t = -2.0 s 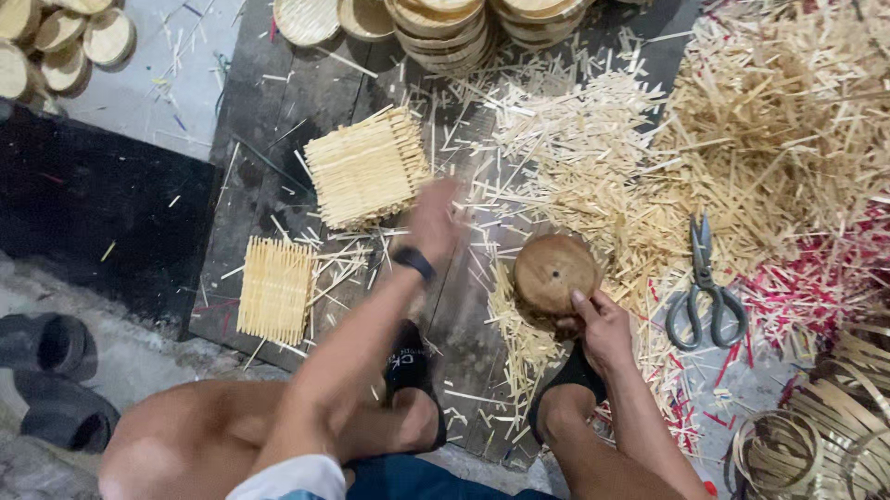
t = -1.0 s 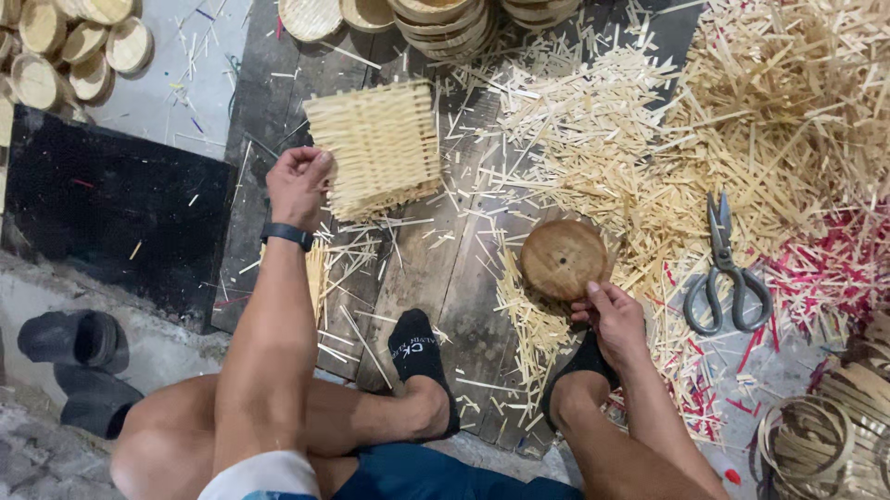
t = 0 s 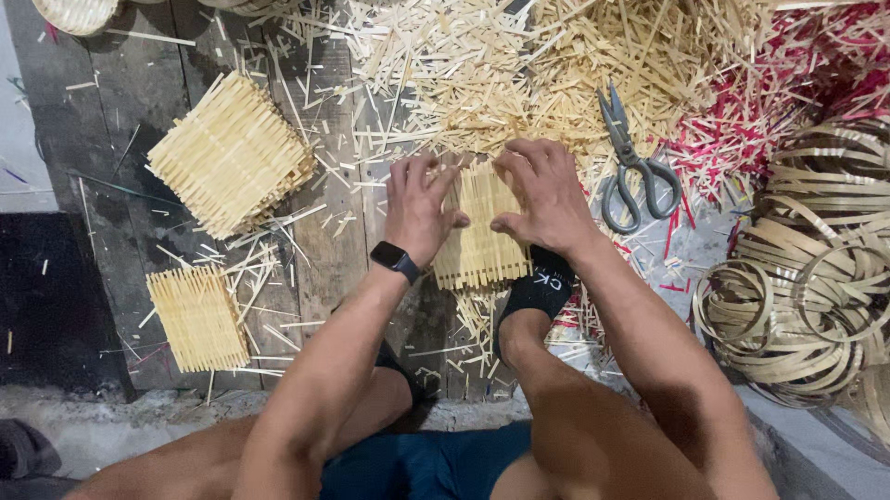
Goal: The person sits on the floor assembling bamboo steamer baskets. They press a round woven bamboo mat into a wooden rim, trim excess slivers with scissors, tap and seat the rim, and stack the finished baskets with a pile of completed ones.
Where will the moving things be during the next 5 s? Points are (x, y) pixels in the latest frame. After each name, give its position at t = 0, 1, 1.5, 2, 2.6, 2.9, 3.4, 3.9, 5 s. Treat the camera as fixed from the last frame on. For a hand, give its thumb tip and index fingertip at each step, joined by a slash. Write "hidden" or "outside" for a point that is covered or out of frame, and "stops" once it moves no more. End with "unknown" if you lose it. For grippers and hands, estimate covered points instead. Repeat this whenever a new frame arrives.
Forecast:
square woven bamboo mat: (480, 225) (477, 225) (478, 229) (481, 222) (464, 206) (467, 208) stops
left hand: (467, 224)/(460, 157) (464, 224)/(453, 164) (462, 224)/(450, 164) (458, 224)/(428, 165) (416, 219)/(398, 209) (421, 217)/(412, 215) (426, 217)/(415, 215) (419, 214)/(417, 215) (424, 216)/(408, 203)
right hand: (496, 228)/(499, 163) (492, 220)/(490, 168) (489, 223)/(486, 169) (505, 208)/(538, 154) (504, 217)/(510, 209) (506, 218)/(513, 208) (504, 217)/(510, 198) stops

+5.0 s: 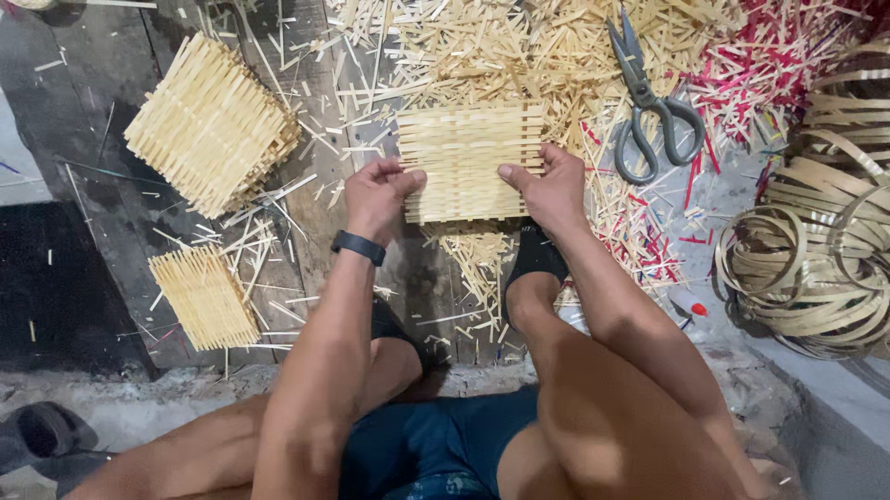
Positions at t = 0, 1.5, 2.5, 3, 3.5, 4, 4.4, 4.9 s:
thin bamboo rim ring: hidden hidden (585, 342) (507, 257) (441, 185) (434, 173) (477, 154) (468, 157)
left hand: (422, 175)/(405, 163) (429, 239)/(436, 240) (509, 246)/(547, 238) (381, 159)/(434, 252) (329, 115)/(357, 139) (362, 100)/(364, 130) (420, 139)/(417, 130) (418, 155)/(411, 145)
right hand: (503, 169)/(511, 155) (596, 178)/(625, 159) (575, 327)/(594, 299) (447, 295)/(454, 278) (539, 93)/(506, 132) (521, 128)/(503, 138) (529, 129)/(536, 123) (517, 148)/(524, 140)

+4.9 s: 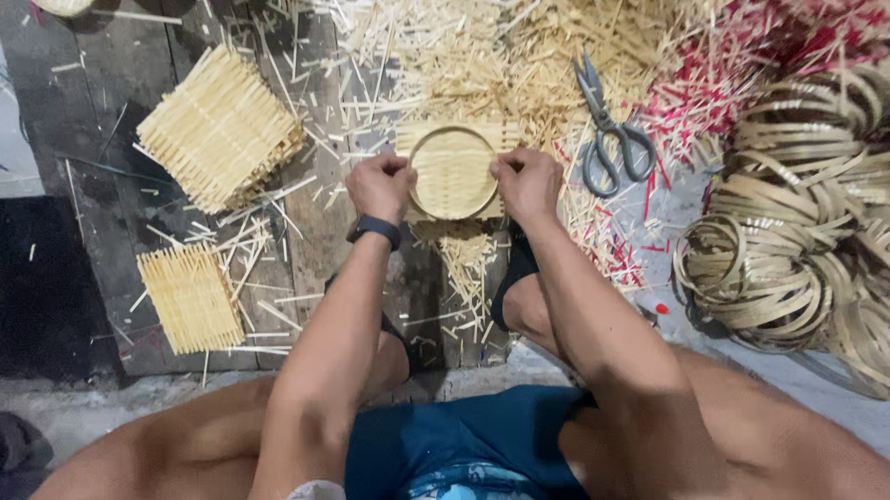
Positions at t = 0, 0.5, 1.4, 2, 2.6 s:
left hand: (408, 169)/(402, 161) (405, 166)/(402, 163) (457, 134)/(455, 129) (460, 130)/(456, 123) (457, 125)/(454, 129)
right hand: (496, 165)/(503, 159) (496, 164)/(501, 157) (498, 178)/(501, 197) (459, 213)/(462, 212) (451, 217)/(451, 237)

